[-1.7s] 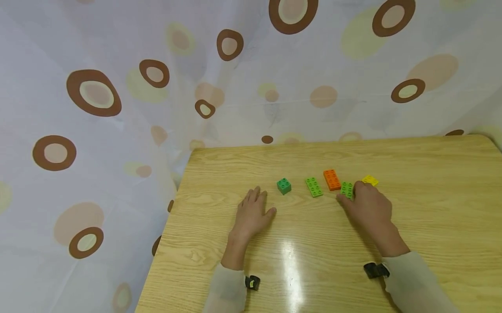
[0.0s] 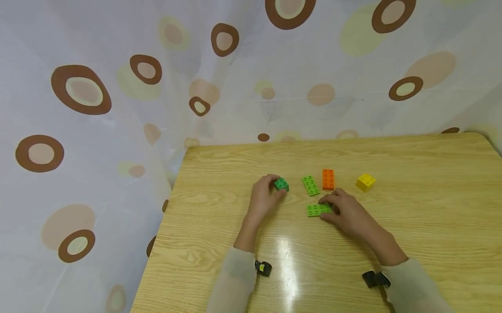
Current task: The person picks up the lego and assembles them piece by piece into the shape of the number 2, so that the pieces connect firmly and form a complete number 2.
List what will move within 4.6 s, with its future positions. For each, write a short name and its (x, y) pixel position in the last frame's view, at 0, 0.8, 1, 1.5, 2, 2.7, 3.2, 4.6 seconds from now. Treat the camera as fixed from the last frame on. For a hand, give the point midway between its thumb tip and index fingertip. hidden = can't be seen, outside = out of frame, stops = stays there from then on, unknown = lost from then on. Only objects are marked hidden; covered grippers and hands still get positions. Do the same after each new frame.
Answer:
dark green square lego brick: (281, 184) (308, 190) (311, 194) (313, 199) (311, 203) stops
left hand: (288, 184) (313, 190) (317, 193) (318, 198) (317, 201) stops

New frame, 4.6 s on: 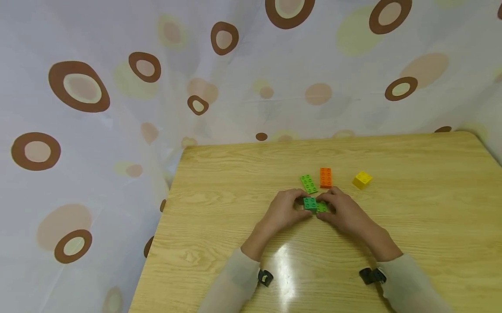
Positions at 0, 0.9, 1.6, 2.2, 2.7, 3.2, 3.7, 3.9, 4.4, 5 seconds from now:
orange rectangular lego brick: (325, 177) (324, 177) (325, 175) (326, 182) (319, 199) stops
right hand: (319, 206) (330, 178) (329, 179) (325, 182) (316, 198) stops

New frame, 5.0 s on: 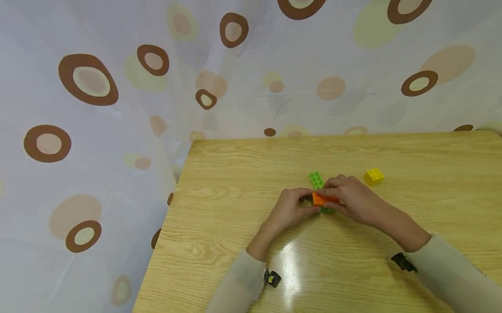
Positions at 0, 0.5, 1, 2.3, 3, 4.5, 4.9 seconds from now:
yellow square lego brick: (374, 177) (374, 177) (374, 177) (374, 177) (376, 176) (348, 183) (339, 192)
right hand: (323, 199) (321, 199) (323, 200) (348, 173) (372, 169) (344, 182) (337, 192)

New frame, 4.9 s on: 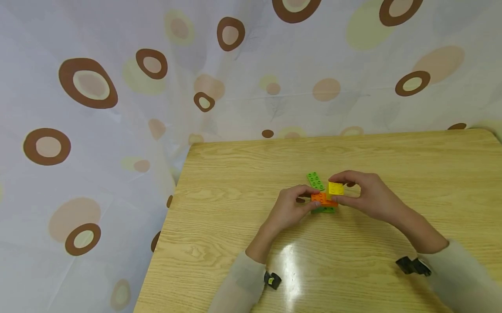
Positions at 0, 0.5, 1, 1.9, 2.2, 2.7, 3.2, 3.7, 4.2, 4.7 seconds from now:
orange rectangular lego brick: (323, 199) (322, 199) (321, 199) (321, 199) (321, 199) (320, 199) (319, 200) (315, 205) stops
yellow square lego brick: (336, 190) (334, 192) (335, 192) (333, 193) (333, 193) (332, 193) (330, 196) (325, 201) stops
light green flat lego plate: (316, 181) (316, 181) (316, 181) (316, 181) (316, 181) (316, 181) (316, 181) (314, 180) (316, 178) (325, 172)
left hand: (323, 197) (324, 197) (324, 197) (323, 197) (324, 197) (322, 198) (321, 198) (315, 203) stops
right hand: (334, 190) (332, 193) (332, 193) (331, 193) (332, 194) (330, 194) (337, 165) (316, 179) (318, 180) (325, 173)

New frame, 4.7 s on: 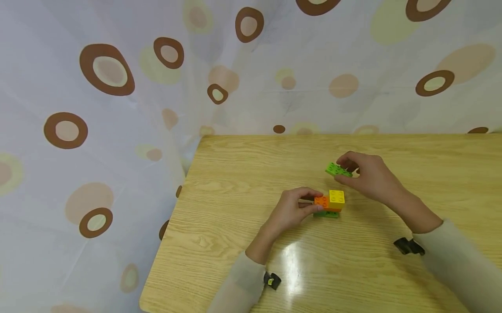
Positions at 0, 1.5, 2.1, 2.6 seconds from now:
light green flat lego plate: (339, 170) (332, 188) stops
right hand: (338, 172) (337, 190) stops

